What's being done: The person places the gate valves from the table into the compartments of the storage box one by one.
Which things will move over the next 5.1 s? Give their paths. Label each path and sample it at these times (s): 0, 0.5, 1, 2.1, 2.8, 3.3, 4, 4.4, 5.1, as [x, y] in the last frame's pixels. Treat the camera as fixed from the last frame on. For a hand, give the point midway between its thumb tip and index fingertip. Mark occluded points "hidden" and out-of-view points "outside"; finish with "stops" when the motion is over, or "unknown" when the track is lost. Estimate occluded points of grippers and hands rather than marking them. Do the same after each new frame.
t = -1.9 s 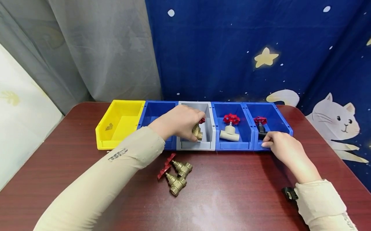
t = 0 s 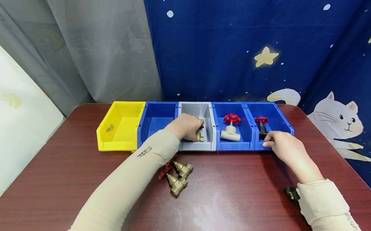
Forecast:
brass gate valve with red handwheel: [174, 182] [174, 182] [174, 182] [174, 182] [174, 182] [176, 183] [176, 185] [172, 187] [168, 193]
left hand: [195, 134] [199, 129] [195, 129] [184, 160] [174, 171] [172, 181] [171, 185] [169, 186] [166, 189]

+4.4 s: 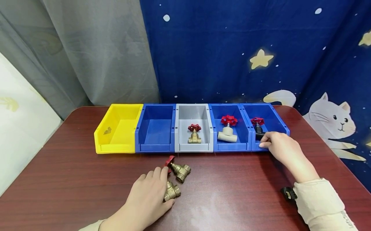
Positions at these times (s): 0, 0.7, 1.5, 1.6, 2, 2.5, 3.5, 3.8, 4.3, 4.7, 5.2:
brass gate valve with red handwheel: [170, 189] [166, 194] [168, 196] [168, 196] [168, 191] [167, 175] [161, 139] [159, 134] [159, 128] stops
left hand: [166, 187] [163, 191] [167, 194] [167, 194] [167, 187] [166, 170] [160, 136] [158, 132] [159, 126] stops

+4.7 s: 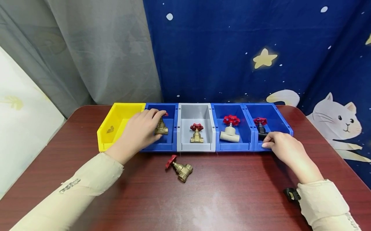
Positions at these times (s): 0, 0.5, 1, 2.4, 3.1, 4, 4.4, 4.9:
brass gate valve with red handwheel: [162, 125] [163, 126] [163, 130] [166, 133] stops
left hand: [161, 124] [161, 125] [160, 128] [162, 126] [163, 127] [174, 156] [179, 162] [182, 167]

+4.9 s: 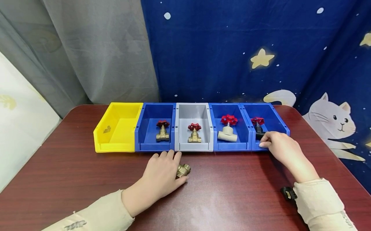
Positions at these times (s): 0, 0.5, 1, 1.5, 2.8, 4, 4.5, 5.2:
brass gate valve with red handwheel: [180, 169] [181, 170] [181, 171] [178, 172] [163, 168] [136, 153] [125, 147] [119, 140]
left hand: [180, 166] [180, 168] [178, 168] [174, 170] [162, 168] [134, 154] [122, 146] [115, 138]

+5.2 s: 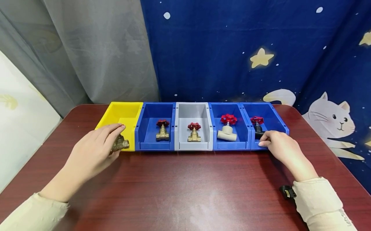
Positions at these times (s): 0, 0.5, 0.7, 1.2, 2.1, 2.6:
brass gate valve with red handwheel: [119, 139] [118, 135] [118, 131] [121, 125] [127, 128] [127, 129]
left hand: [115, 138] [115, 132] [116, 129] [120, 125] [127, 128] [126, 127]

